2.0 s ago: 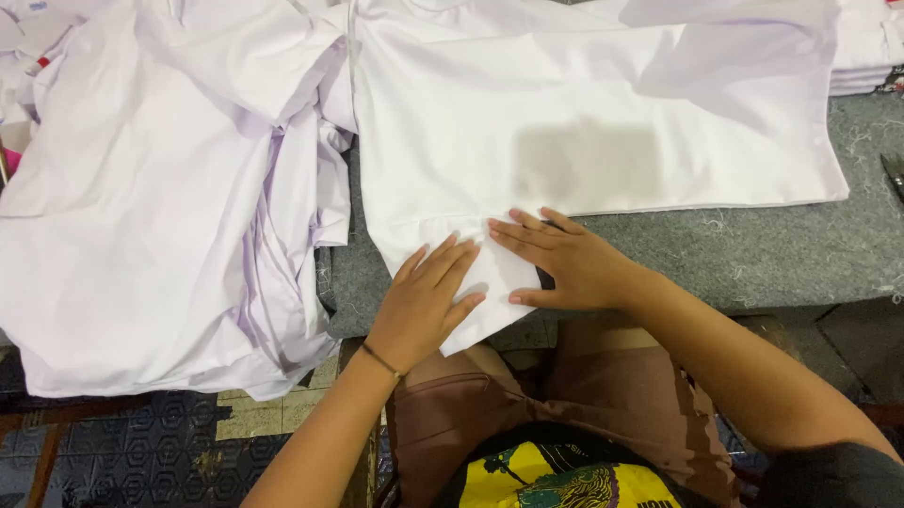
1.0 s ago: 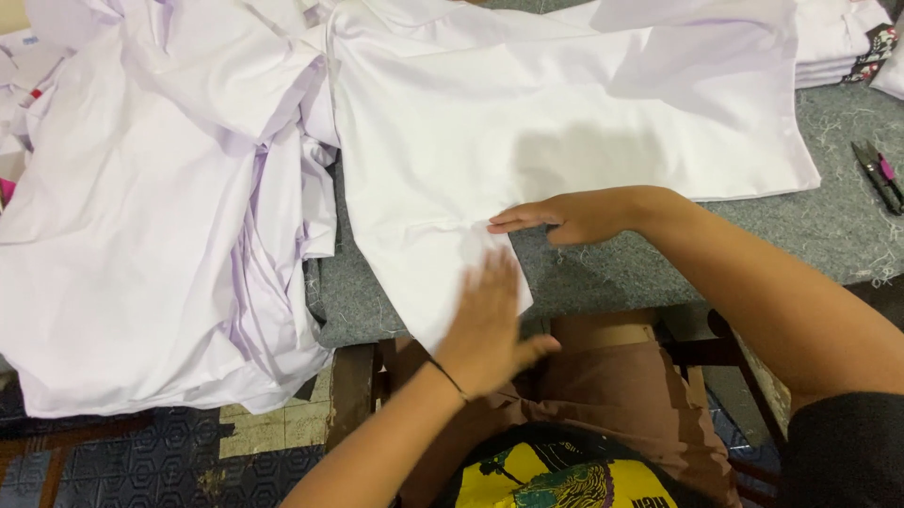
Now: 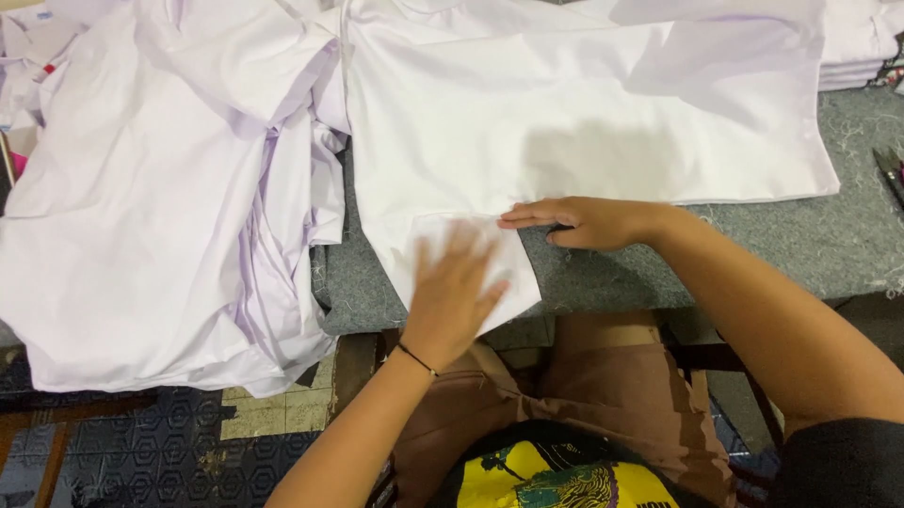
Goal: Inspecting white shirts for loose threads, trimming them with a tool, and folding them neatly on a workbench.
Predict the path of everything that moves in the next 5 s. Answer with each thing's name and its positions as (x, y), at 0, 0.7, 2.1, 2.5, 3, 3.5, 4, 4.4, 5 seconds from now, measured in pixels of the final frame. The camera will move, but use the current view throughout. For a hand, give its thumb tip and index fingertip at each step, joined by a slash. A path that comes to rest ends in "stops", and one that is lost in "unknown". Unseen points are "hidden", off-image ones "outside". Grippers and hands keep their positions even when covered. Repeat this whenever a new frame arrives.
left hand: (509, 281)/(499, 237) (478, 392)/(503, 334) (453, 139)/(413, 92) (451, 140)/(412, 91) (451, 144)/(411, 90) (450, 147)/(418, 102) (488, 208)/(507, 174) (544, 228)/(540, 189) (567, 261)/(559, 209)
right hand: (553, 239)/(504, 221) (544, 242)/(505, 218) (442, 115)/(429, 101) (447, 100)/(442, 100) (439, 128)/(435, 118) (459, 93)/(458, 102) (478, 66)/(477, 88) (463, 94)/(455, 96) (462, 107)/(456, 106)

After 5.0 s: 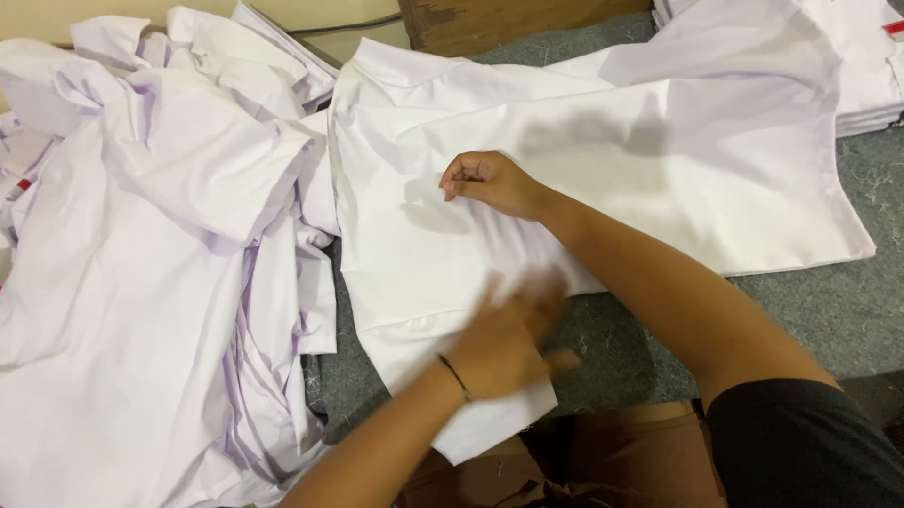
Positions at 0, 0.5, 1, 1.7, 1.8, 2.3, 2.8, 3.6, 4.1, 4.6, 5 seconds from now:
white short-sleeved shirt: (572, 181) (572, 181) (572, 181) (560, 183) (554, 197) (563, 216) stops
left hand: (580, 361)/(564, 293) (453, 327)/(454, 283) (359, 383)/(397, 338) (338, 369)/(365, 346) (330, 383)/(357, 361) (341, 381)/(369, 368) (644, 293)/(628, 234) (746, 389)/(705, 305) (783, 463)/(758, 371) (381, 362)/(397, 330) (329, 377)/(347, 351)
right hand: (449, 189)/(442, 187) (506, 302)/(479, 256) (611, 296)/(581, 273) (823, 271)/(798, 263) (829, 297)/(809, 292) (875, 332)/(858, 335) (698, 258)/(669, 229) (694, 258)/(671, 227) (696, 262)/(672, 231) (797, 364)/(767, 309) (880, 349)/(860, 331)

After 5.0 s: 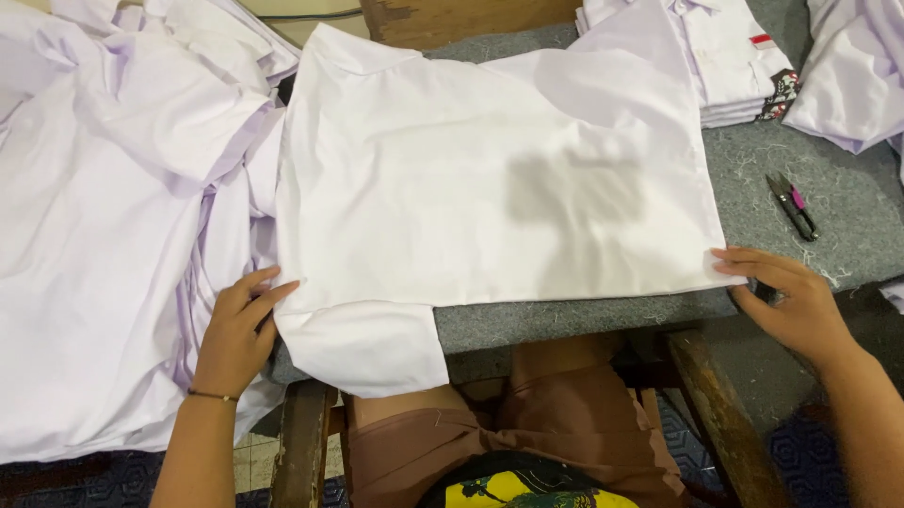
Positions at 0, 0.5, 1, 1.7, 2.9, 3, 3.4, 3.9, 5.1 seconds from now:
left hand: (276, 310)/(294, 285) (284, 344)/(311, 322) (287, 314)/(308, 299) (264, 307)/(282, 285) (280, 259)/(286, 265) (281, 260)/(280, 255) (272, 247)/(276, 255) (284, 255)/(271, 277) (291, 267)/(280, 255)
right hand: (733, 286)/(719, 272) (765, 283)/(748, 274) (765, 268)/(752, 262) (763, 224)/(762, 220) (714, 205)/(727, 199) (715, 204)/(727, 201) (717, 204)/(728, 201) (724, 211)/(730, 201) (760, 189)/(756, 194)

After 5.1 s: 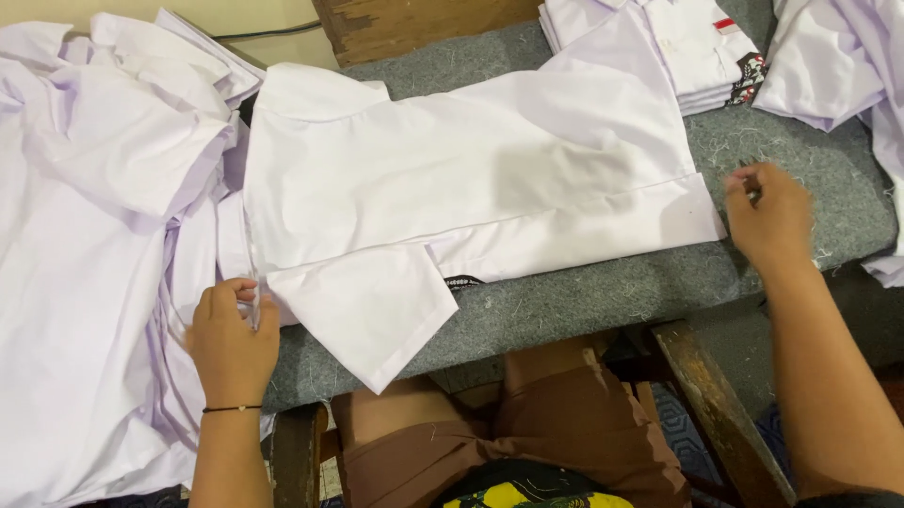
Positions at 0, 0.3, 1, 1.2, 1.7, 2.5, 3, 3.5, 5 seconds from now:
left hand: (264, 300)/(252, 288) (264, 296)/(249, 294) (359, 265)/(362, 253) (434, 261)/(424, 229) (439, 271)/(419, 237) stops
right hand: (733, 179)/(730, 183) (696, 181)/(705, 187) (502, 248)/(489, 234) (429, 289)/(422, 246) (654, 228)/(651, 188) (560, 255)/(558, 210) (674, 221)/(661, 188) (672, 233)/(668, 193) (696, 180)/(708, 205)

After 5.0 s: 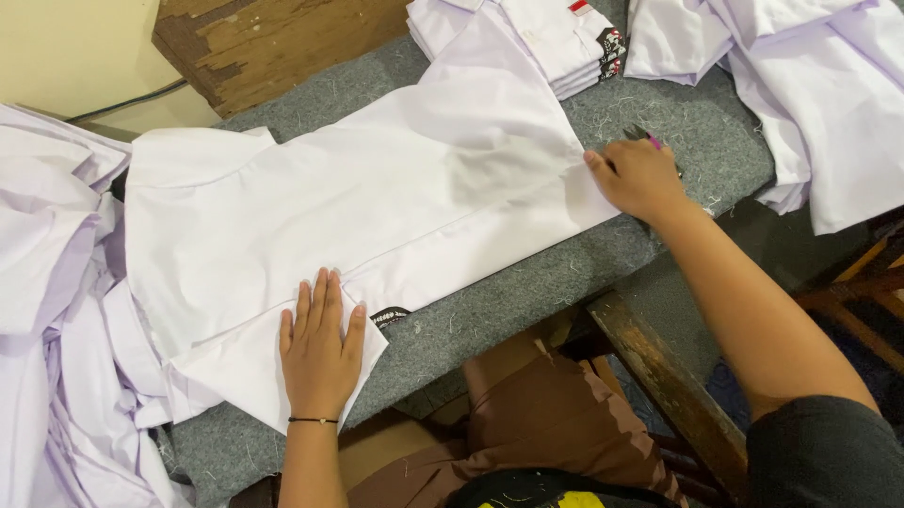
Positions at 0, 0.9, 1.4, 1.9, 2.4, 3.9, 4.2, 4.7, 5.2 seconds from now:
white short-sleeved shirt: (353, 206) (361, 203) (356, 205) (356, 205) (356, 205) (383, 198) stops
left hand: (360, 309)/(333, 278) (360, 308)/(333, 275) (353, 308)/(333, 278) (352, 309)/(331, 275) (243, 353)/(246, 323) (215, 375)/(196, 350) (227, 337)/(192, 314) (249, 343)/(205, 316) (244, 346)/(184, 322)
right hand: (587, 157)/(606, 176) (586, 172)/(596, 153) (413, 303)/(386, 280) (494, 231)/(484, 193) (381, 332)/(347, 314) (334, 189)/(325, 190) (213, 323)/(192, 303) (269, 212)/(258, 195) (211, 322)/(177, 307)

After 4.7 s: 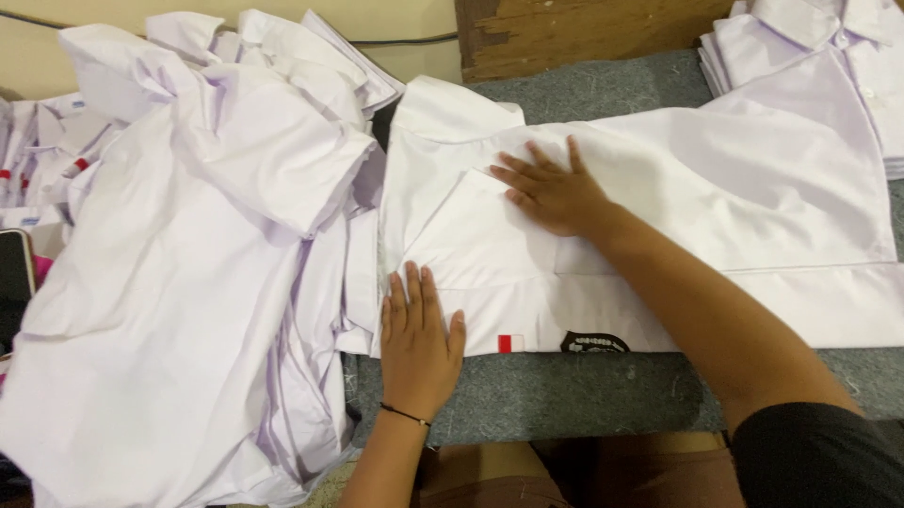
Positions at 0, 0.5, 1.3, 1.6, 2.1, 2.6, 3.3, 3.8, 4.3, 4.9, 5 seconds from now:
left hand: (460, 317)/(425, 272) (455, 317)/(412, 273) (456, 319)/(413, 274) (465, 319)/(419, 272) (474, 316)/(453, 273) (480, 319)/(465, 279) (435, 270)/(432, 247) (421, 285)/(432, 246) (469, 274)/(452, 236) (501, 329)/(491, 281) (539, 400)/(519, 325)
right hand: (508, 193)/(494, 172) (437, 283)/(410, 255) (449, 272)/(421, 240) (519, 185)/(512, 158) (532, 210)/(543, 194) (514, 219)/(520, 214) (510, 347)/(483, 315) (507, 255)/(489, 250) (465, 312)/(456, 260) (514, 301)/(498, 259) (518, 302)/(498, 259)

